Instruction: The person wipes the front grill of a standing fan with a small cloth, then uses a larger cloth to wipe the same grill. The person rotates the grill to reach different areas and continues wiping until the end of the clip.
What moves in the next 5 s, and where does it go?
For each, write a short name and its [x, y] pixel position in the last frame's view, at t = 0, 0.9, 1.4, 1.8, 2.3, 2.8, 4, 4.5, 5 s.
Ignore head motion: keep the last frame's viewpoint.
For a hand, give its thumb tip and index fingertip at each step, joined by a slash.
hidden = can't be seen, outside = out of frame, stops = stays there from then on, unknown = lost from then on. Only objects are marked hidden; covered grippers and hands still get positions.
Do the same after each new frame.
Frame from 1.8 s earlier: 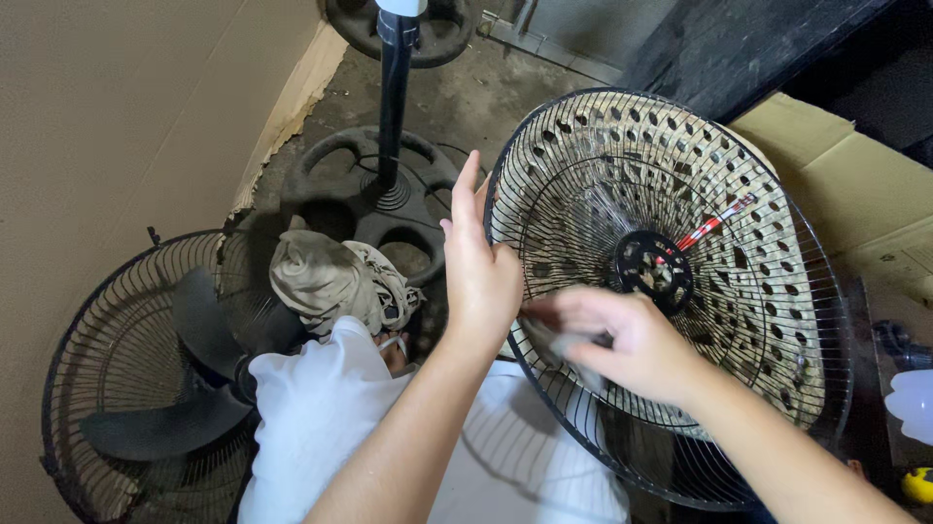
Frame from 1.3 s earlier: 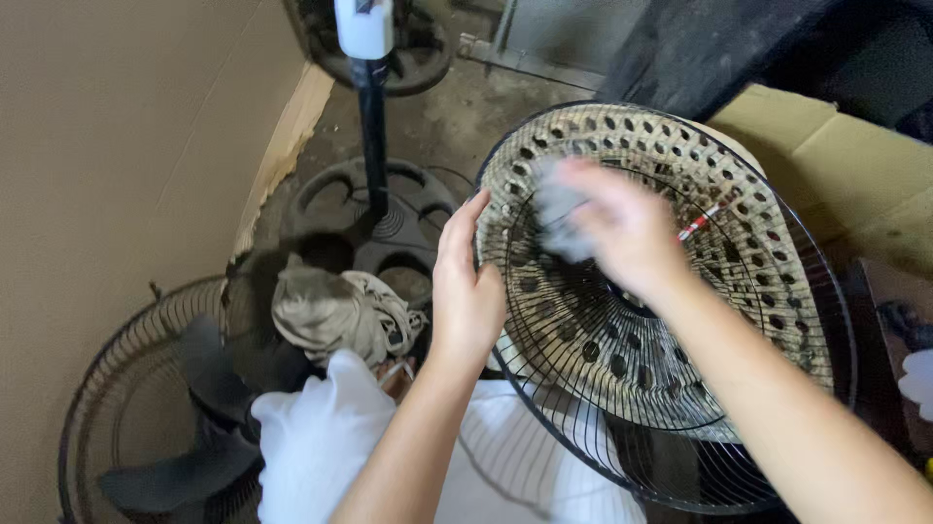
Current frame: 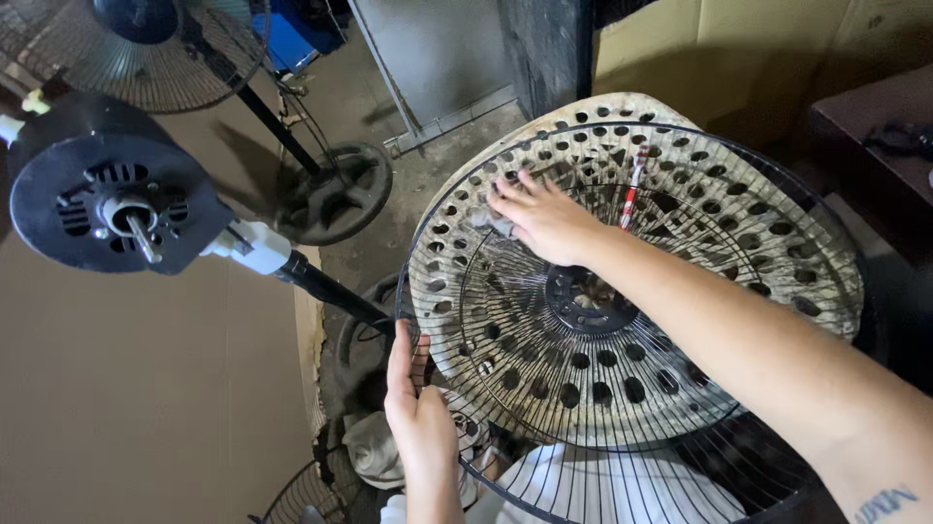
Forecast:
small grey cloth: [503, 215] [528, 287] [541, 234] [573, 207] [611, 202] [601, 219] [644, 308] [707, 331] [675, 225]
left hand: [435, 389]/[403, 323] [435, 384]/[398, 327] [427, 388]/[400, 325] [422, 380]/[401, 321] [416, 387]/[395, 319] [597, 408]/[520, 292] [590, 396]/[512, 287] stops
right hand: [510, 232]/[483, 198] [541, 275]/[530, 292] [579, 230]/[528, 228] [591, 231]/[568, 209] [629, 249]/[605, 216] [615, 263]/[598, 220] [686, 376]/[634, 323] [734, 389]/[693, 346] [683, 278]/[652, 229]

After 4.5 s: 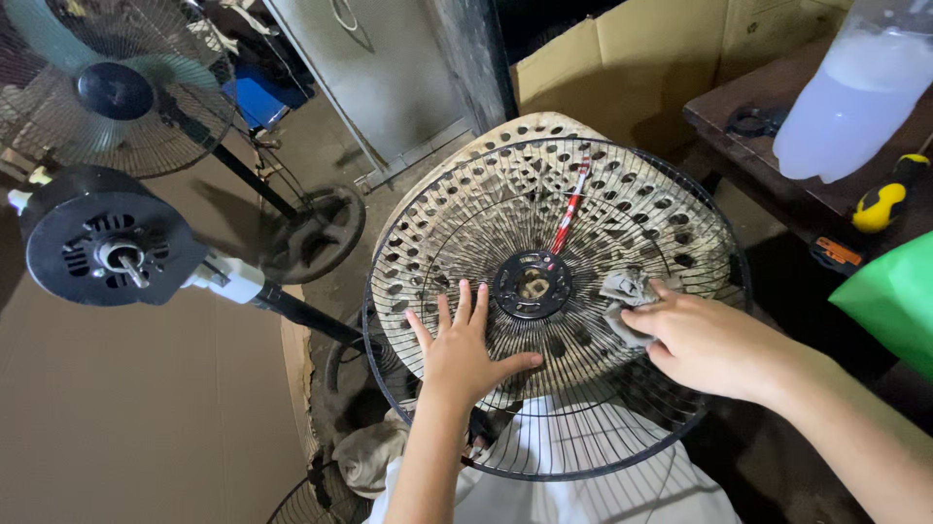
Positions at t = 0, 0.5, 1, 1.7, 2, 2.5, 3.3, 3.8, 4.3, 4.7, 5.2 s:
small grey cloth: [630, 303] [600, 221] [642, 339] [503, 438] [592, 438] [502, 371] [464, 424] [503, 249] [537, 177] [413, 237] [367, 329]
left hand: [542, 368]/[474, 286] [542, 367]/[474, 286] [544, 363]/[474, 280] [540, 365]/[475, 280] [539, 365]/[477, 280] [400, 323]/[377, 290] [389, 367]/[365, 336] [409, 382]/[367, 340] [428, 399]/[381, 332] [429, 400]/[385, 327] [428, 398]/[381, 343]
right hand: [653, 346]/[623, 317] [611, 263]/[584, 226] [668, 385]/[635, 364] [569, 460]/[515, 460] [639, 442]/[593, 462] [511, 375]/[478, 349] [478, 422]/[468, 427] [519, 241]/[506, 230] [543, 158]/[551, 147] [412, 246]/[413, 240] [387, 337]/[369, 329]

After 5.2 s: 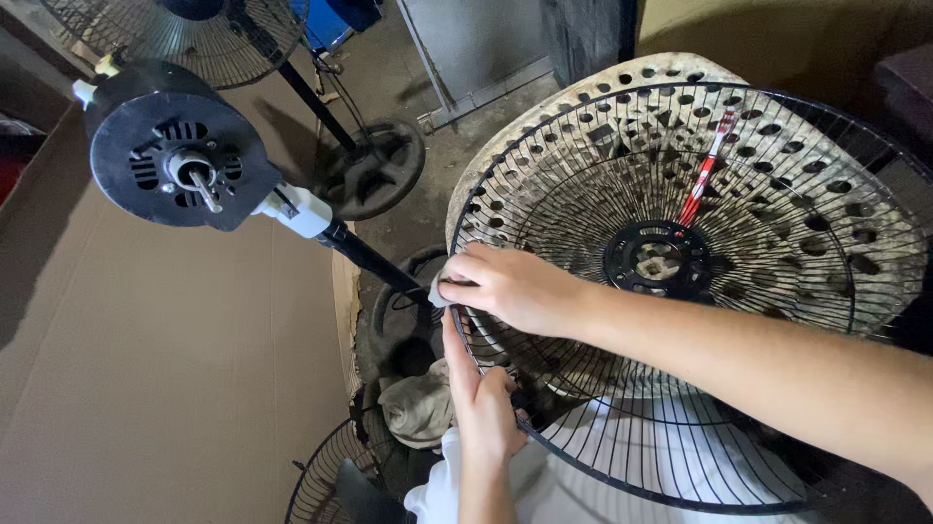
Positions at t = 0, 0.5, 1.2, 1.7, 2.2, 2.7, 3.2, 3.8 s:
black wire fan grill: [674, 281] [681, 284] [670, 285] [676, 287] [678, 271] [664, 258] [646, 267] [638, 302]
small grey cloth: [442, 291] [450, 239] [586, 157] [756, 151] outside [912, 457] [559, 492] outside
left hand: [502, 376]/[450, 307] [503, 379]/[455, 304] [498, 377]/[450, 307] [497, 376]/[448, 307] [491, 355]/[448, 299] [492, 337]/[439, 285] [486, 347]/[429, 295] [415, 360]/[428, 297]
right hand: [464, 304]/[445, 292] [470, 244]/[450, 253] [576, 99]/[591, 96] [811, 117]/[812, 104] outside outside outside/[579, 492] [594, 505]/[550, 472]

